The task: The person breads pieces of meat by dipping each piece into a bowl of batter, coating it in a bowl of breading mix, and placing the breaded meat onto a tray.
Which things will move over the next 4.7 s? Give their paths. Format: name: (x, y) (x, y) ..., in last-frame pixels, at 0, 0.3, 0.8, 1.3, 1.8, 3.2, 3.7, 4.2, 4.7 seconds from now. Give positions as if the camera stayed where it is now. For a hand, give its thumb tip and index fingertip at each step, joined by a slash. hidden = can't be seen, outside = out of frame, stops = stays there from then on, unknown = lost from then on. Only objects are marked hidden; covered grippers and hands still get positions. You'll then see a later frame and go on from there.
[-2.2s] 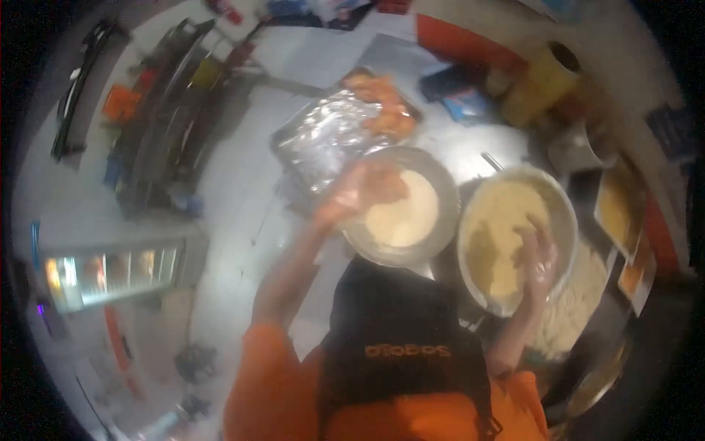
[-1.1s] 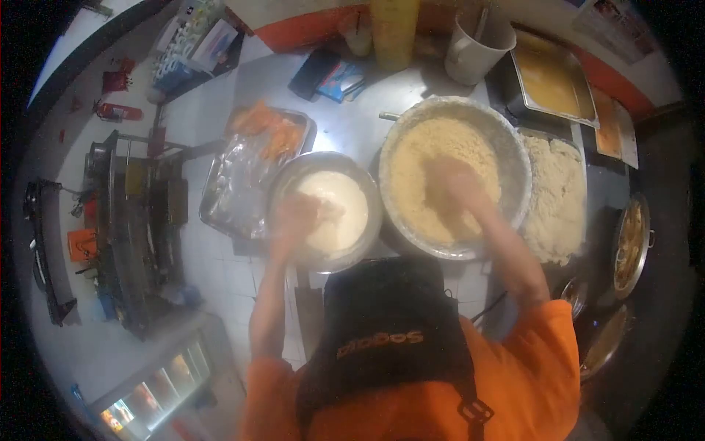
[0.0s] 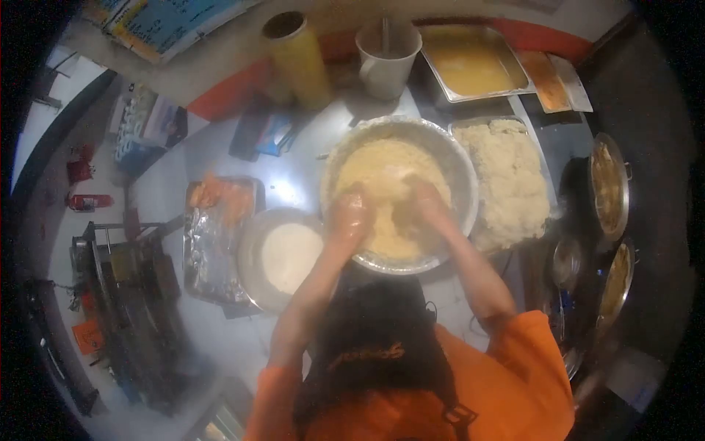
piece of meat: (386, 176) (387, 174) (388, 171) (390, 168) (391, 187) (404, 179) (483, 124) (477, 130) hidden
left hand: (370, 201)/(364, 200) (358, 205)/(358, 200) (368, 210)/(369, 196) (347, 198)/(344, 168) (361, 213)/(364, 197) (306, 242)/(314, 202) (256, 253)/(254, 220) (218, 275)/(204, 245) (193, 246)/(188, 231)
right hand: (401, 202)/(406, 184) (391, 214)/(399, 205) (406, 182)/(406, 163) (395, 183)/(405, 164) (405, 219)/(415, 210) (401, 173)/(408, 168) (500, 113)/(494, 110) (493, 114)/(493, 115) (474, 118)/(481, 122)

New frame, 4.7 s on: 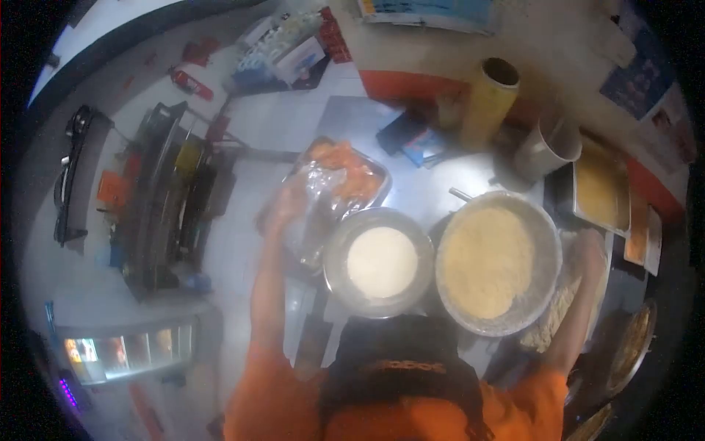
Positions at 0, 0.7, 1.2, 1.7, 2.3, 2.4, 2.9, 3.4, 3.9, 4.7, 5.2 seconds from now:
piece of meat: (326, 153) (332, 155) (336, 162) (373, 247) (380, 271) (376, 264) (374, 272) (475, 262) (491, 255) (496, 247) (500, 241)
left hand: (302, 193)/(304, 177) (333, 161)/(333, 160) (345, 163)/(344, 155) (359, 251)/(361, 236) (374, 264)/(376, 262) (371, 261)/(371, 258) (364, 266)/(367, 255) (465, 260)/(468, 246) (474, 247)/(470, 248) (465, 260)/(472, 248) (462, 249)/(474, 230)
right hand: (582, 237)/(584, 242) (566, 286)/(576, 274) (533, 270)/(545, 255) (402, 244)/(401, 233) (492, 258)/(494, 240) (482, 264)/(483, 238) (485, 274)/(488, 251) (487, 288)/(488, 272) (496, 278)/(504, 272) (500, 260)/(505, 257) (500, 260)/(509, 253)

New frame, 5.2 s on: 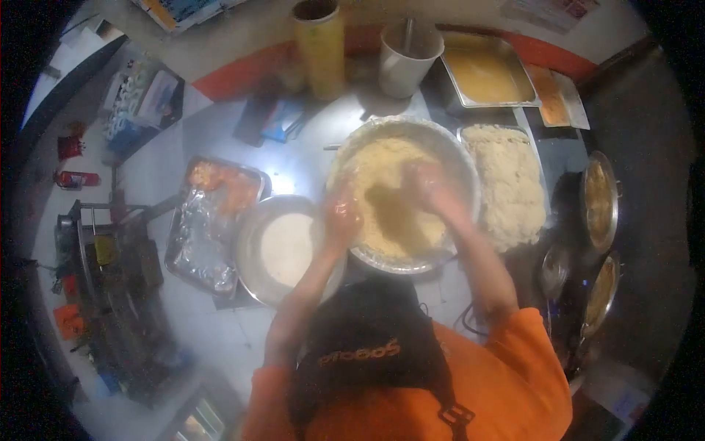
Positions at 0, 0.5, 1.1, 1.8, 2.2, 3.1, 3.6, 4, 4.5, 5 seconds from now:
piece of meat: (388, 172) hidden hidden (417, 182) (519, 172) hidden hidden hidden hidden hidden
piece of meat: hidden hidden hidden hidden hidden (189, 178) (198, 208) (232, 186) (272, 232) (281, 245)
left hand: (353, 200)/(352, 175) (344, 199)/(343, 178) (350, 202)/(349, 180) (347, 198)/(347, 184) (283, 207)/(269, 177) (203, 187)/(203, 179) (203, 205)/(201, 197) (222, 187)/(211, 179) (244, 229)/(237, 210) (274, 244)/(271, 229)
right hand: (400, 190)/(407, 178) (402, 229)/(410, 216) (404, 197)/(395, 167) (431, 177)/(442, 168) (531, 172)/(531, 170) (522, 158)/(537, 150) (481, 157)/(488, 144) (386, 184)/(387, 162) (277, 237)/(272, 238) (335, 211)/(333, 196)

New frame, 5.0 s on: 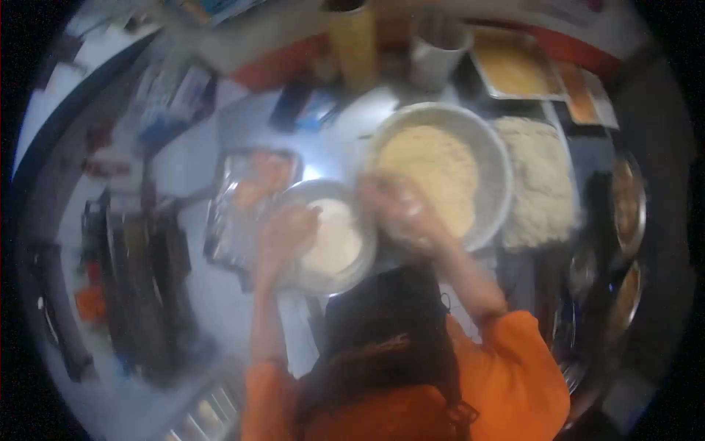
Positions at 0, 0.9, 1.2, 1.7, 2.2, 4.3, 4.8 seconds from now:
piece of meat: (312, 224) (324, 245) (320, 253) (425, 164) hidden hidden (437, 166)
left hand: (305, 223)/(302, 209) (321, 239)/(319, 235) (311, 245)/(304, 236) (408, 173)/(398, 171) (402, 193)/(401, 188) (365, 196)/(375, 184) (297, 231)/(292, 199)
right hand: (367, 192)/(365, 178) (419, 197)/(407, 171) (418, 188)/(411, 177) (456, 194)/(455, 184) (429, 192)/(436, 186) (435, 167)/(437, 137) (427, 167)/(439, 160)

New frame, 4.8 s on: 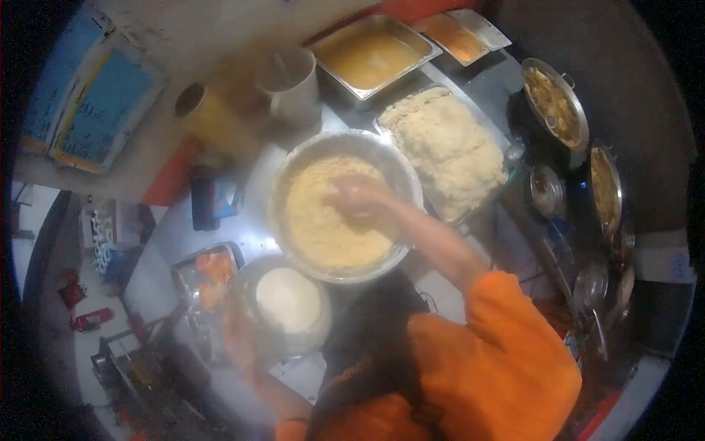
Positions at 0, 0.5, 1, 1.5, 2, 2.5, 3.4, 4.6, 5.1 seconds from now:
piece of meat: (336, 196) (443, 160) hidden hidden hidden hidden hidden hidden hidden
piece of meat: (210, 293) (210, 293) (210, 293) (206, 303) (263, 335) (259, 353) (280, 306) hidden hidden
left hand: (248, 315)/(232, 291) (210, 351)/(185, 331) (189, 310)/(181, 305) (206, 302)/(204, 298) (254, 338)/(235, 334) (245, 358)/(243, 347) (283, 297)/(283, 299) (317, 236)/(315, 232) (321, 240)/(322, 234)
right hand: (326, 204)/(339, 188) (453, 149)/(464, 146) (444, 137)/(466, 121) (451, 136)/(468, 115) (241, 352)/(231, 337) (255, 321)/(244, 298) (335, 229)/(298, 214) (359, 204)/(360, 198) (327, 215)/(326, 204)

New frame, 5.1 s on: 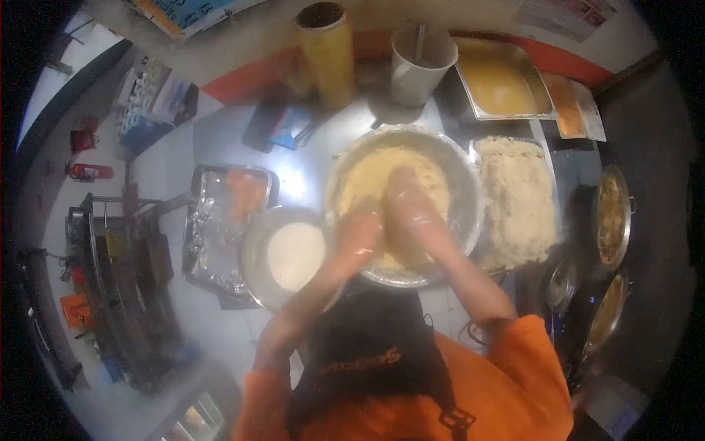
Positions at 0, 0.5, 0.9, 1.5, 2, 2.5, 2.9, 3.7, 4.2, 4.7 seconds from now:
piece of meat: hidden hidden (391, 193) (398, 195) (405, 196) (412, 198) (439, 182) (511, 147) hidden hidden
left hand: (376, 226)/(378, 221) (351, 207)/(355, 198) (362, 214)/(362, 198) (370, 231)/(370, 226) (378, 237)/(384, 223) (339, 261)/(354, 231) (280, 268)/(279, 241) (198, 249)/(204, 225) (246, 205)/(240, 196) (243, 206)/(239, 195)
right hand: (392, 205)/(396, 194) (401, 187)/(409, 175) (401, 218)/(411, 191) (408, 234)/(413, 227) (401, 215)/(397, 188) (399, 197)/(414, 202) (459, 177)/(447, 165) (507, 132)/(515, 139) (500, 136)/(522, 135) (410, 174)/(422, 148)

